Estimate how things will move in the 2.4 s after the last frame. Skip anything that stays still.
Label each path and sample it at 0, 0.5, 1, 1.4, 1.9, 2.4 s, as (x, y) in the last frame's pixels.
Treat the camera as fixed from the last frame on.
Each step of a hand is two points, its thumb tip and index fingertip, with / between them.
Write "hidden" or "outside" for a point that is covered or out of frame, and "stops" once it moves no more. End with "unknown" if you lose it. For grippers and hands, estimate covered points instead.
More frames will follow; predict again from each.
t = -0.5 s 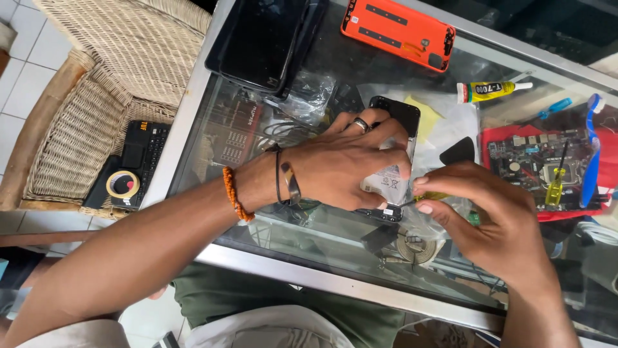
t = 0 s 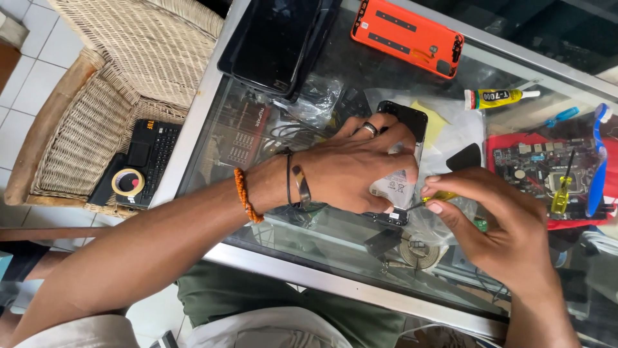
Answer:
yellow-handled screwdriver: (437, 196) (474, 190) (486, 183) (488, 181) (488, 181) (519, 168)
left hand: (384, 205)/(408, 181) (390, 214)/(399, 205) (402, 207)/(391, 205) (400, 211)/(390, 205) (400, 207)/(391, 205) (402, 204)/(392, 204)
right hand: (430, 207)/(431, 185) (474, 194)/(495, 165) (491, 181)/(513, 156) (494, 179)/(518, 152) (495, 180)/(519, 153) (527, 162)/(577, 134)

